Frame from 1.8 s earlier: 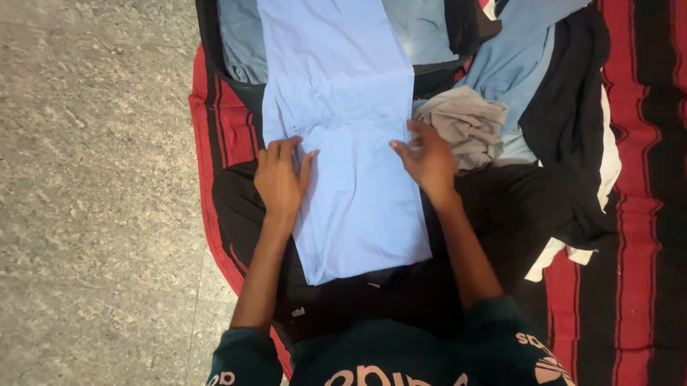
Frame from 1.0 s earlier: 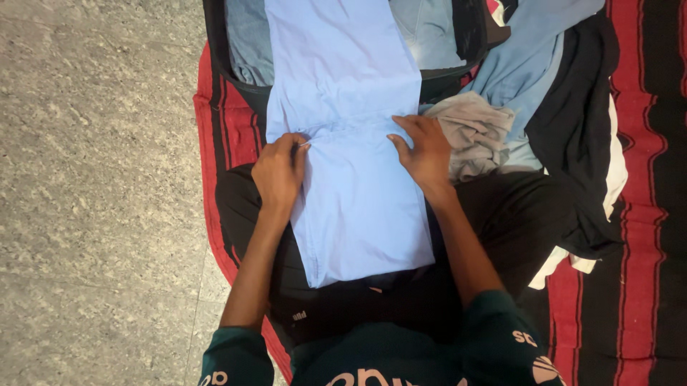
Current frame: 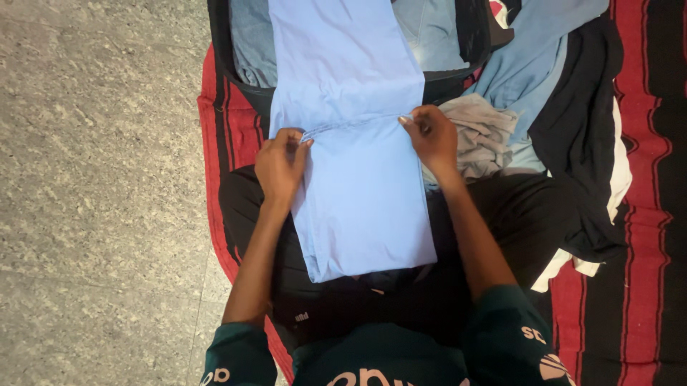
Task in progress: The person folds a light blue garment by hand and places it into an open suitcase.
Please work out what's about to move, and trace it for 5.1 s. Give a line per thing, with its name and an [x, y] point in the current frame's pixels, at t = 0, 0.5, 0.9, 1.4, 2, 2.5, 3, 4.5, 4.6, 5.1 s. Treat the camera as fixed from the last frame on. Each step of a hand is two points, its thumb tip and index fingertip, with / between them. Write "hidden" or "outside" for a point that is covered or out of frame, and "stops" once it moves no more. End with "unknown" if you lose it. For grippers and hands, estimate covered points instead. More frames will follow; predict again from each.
light blue drawstring pants: [353, 137] [356, 102] [346, 115] [349, 122] [359, 155] [361, 143] [357, 32] [348, 106] [348, 114] [380, 139]
left hand: [309, 140]/[300, 137] [292, 34]/[276, 15] [335, 217]/[327, 188] [311, 241]/[323, 223] [318, 295]/[327, 282] [305, 238]/[307, 224] outside [310, 174]/[318, 146] [324, 179]/[324, 149] [410, 214]/[398, 176]
right hand: [400, 119]/[411, 118] [423, 19]/[437, 1] [399, 195]/[399, 161] [427, 217]/[417, 209] [447, 275]/[435, 261] [474, 220]/[467, 207] outside [388, 172]/[355, 127] [387, 186]/[356, 139] [440, 173]/[424, 120]

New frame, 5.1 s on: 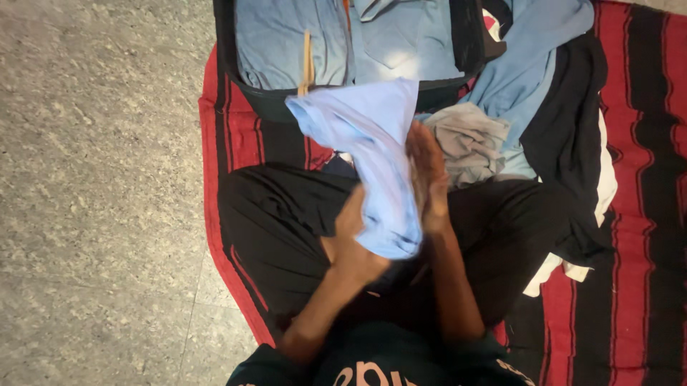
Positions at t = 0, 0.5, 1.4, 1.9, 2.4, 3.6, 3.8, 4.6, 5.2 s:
light blue drawstring pants: [374, 155] [374, 223] [376, 242] [385, 251] [396, 259] [394, 236] [398, 239] [387, 213] [392, 209]
left hand: [403, 227]/[390, 191] [473, 277]/[452, 202] [344, 209]/[338, 200] [315, 171]/[351, 177] [339, 116]/[360, 113] [292, 181]/[338, 175] [278, 172]/[332, 170] [270, 157]/[341, 161] [342, 204]/[328, 178]
right hand: [431, 189]/[415, 138] [408, 225]/[384, 193] [408, 234]/[392, 201] [413, 245]/[399, 211] [415, 246]/[404, 210] [410, 240]/[407, 201] [431, 251]/[429, 211] [450, 238]/[454, 195] [456, 229]/[453, 203]

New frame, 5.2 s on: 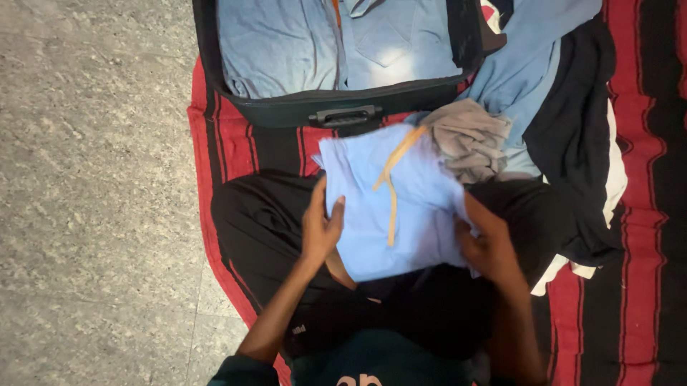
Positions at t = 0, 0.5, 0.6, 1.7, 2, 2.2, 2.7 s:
light blue drawstring pants: [393, 202] [416, 17] outside [399, 15] [397, 21] [397, 21] [394, 30]
left hand: [342, 198]/[327, 172] outside [354, 8]/outside outside outside outside [381, 2]/outside

